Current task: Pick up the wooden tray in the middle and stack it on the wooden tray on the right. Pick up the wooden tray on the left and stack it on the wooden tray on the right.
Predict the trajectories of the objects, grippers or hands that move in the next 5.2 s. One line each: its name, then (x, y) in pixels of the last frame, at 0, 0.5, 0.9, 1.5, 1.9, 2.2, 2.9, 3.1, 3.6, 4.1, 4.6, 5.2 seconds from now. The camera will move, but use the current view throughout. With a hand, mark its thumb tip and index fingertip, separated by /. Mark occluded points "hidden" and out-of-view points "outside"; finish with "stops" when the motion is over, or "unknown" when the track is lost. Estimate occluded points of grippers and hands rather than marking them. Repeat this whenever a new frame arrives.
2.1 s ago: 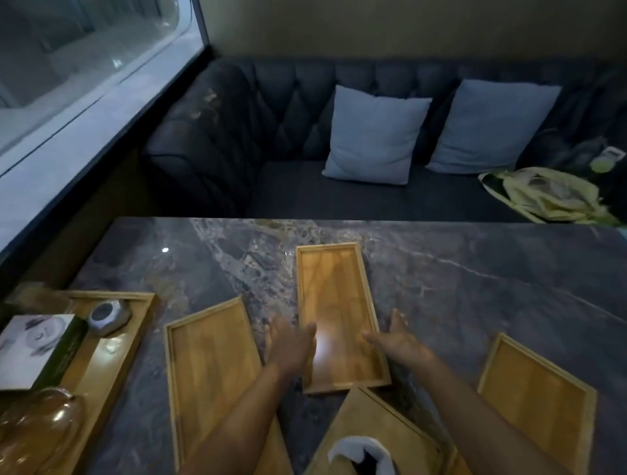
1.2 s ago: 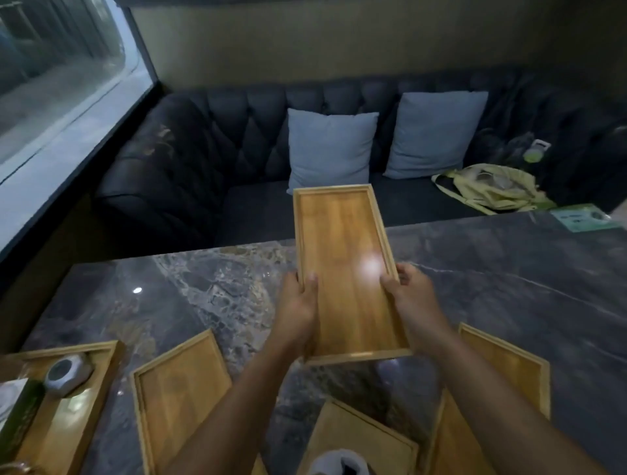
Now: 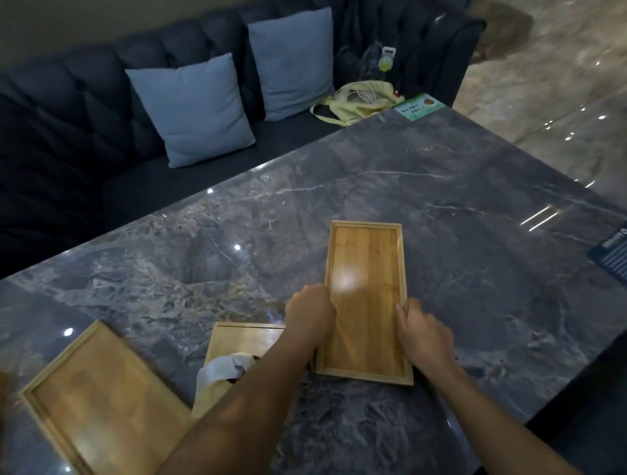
rectangular wooden tray: (364, 299) (384, 297) (395, 295) (392, 291) (390, 289) (390, 286) (396, 281) (396, 281) (396, 281) (396, 281) (396, 281) hidden
rectangular wooden tray: (108, 406) (108, 406) (108, 406) (108, 406) (108, 406) (108, 406) (108, 406) (108, 406) (131, 404) (116, 339) (336, 242) (399, 287)
left hand: (321, 300)/(321, 303) (359, 309)/(360, 309) (358, 310)/(363, 316) (392, 384)/(390, 358) (381, 375)/(378, 366) (379, 373)/(379, 365) (140, 341)/(117, 329) (93, 430)/(67, 428) (93, 464)/(92, 457) (52, 389)/(73, 383) (308, 281)/(322, 271) (366, 303)/(366, 306)
right hand: (400, 299)/(407, 311) (416, 296)/(420, 312) (428, 292)/(431, 313) (440, 382)/(432, 348) (456, 375)/(451, 357) (455, 368)/(447, 351) (225, 306)/(229, 275) (151, 377)/(159, 346) (149, 405)/(170, 386) (154, 325)/(146, 334) (389, 247)/(381, 251) (442, 302)/(435, 312)

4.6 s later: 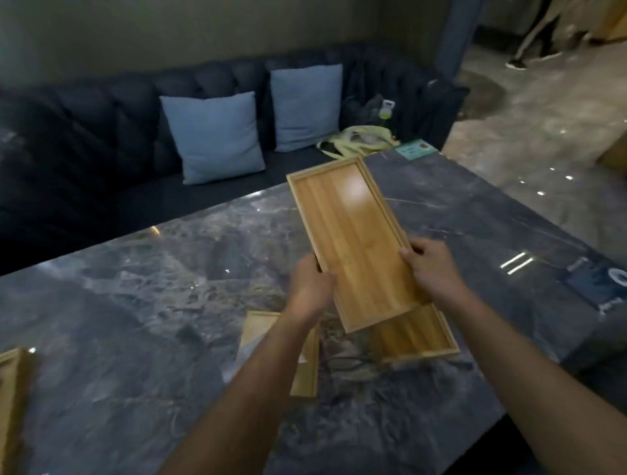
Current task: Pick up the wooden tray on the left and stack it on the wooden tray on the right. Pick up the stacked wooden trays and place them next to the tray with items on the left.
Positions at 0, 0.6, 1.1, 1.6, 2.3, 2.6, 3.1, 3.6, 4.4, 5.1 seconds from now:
rectangular wooden tray: (356, 242) (403, 290) (405, 289) (403, 290) (404, 291) (402, 293) (402, 292) (399, 290) (224, 216) (95, 382)
left hand: (334, 269)/(347, 261) (375, 300)/(374, 304) (404, 362)/(398, 336) (393, 362)/(387, 353) (370, 278)/(353, 279) (368, 252)/(355, 257) (370, 254)/(353, 254) (374, 276)/(355, 268) (183, 218)/(183, 200) (49, 389)/(42, 366)
right hand: (400, 247)/(392, 252) (438, 304)/(432, 313) (430, 348)/(431, 316) (443, 357)/(444, 346) (439, 293)/(433, 287) (416, 261)/(409, 262) (412, 259)/(405, 252) (425, 276)/(414, 268) (241, 182)/(233, 177) (103, 347)/(110, 331)

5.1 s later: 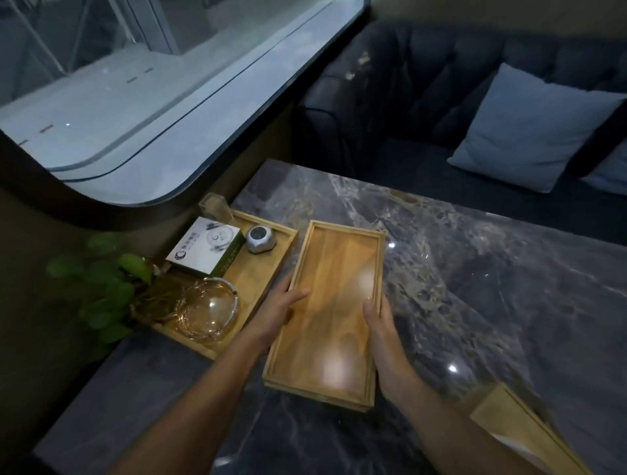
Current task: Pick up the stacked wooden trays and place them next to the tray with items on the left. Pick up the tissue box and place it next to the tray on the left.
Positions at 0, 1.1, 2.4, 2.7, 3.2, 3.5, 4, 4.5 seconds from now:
rectangular wooden tray: (330, 309) (299, 306) (294, 304) (296, 308) stops
wooden tissue box: (519, 439) (519, 439) (519, 439) (519, 439) (515, 474) (485, 443) (182, 446) (145, 441)
left hand: (309, 290)/(312, 266) (255, 364)/(265, 380) (240, 349)/(242, 374) (367, 327)/(359, 315) (467, 405)/(470, 413) (427, 375)/(436, 388) (127, 410)/(147, 398) (77, 440)/(103, 421)
right hand: (361, 295)/(365, 280) (324, 303)/(341, 291) (332, 303)/(340, 293) (439, 317)/(439, 306) outside/(563, 457) (533, 448)/(530, 414) outside/(252, 385) (170, 457)/(218, 390)

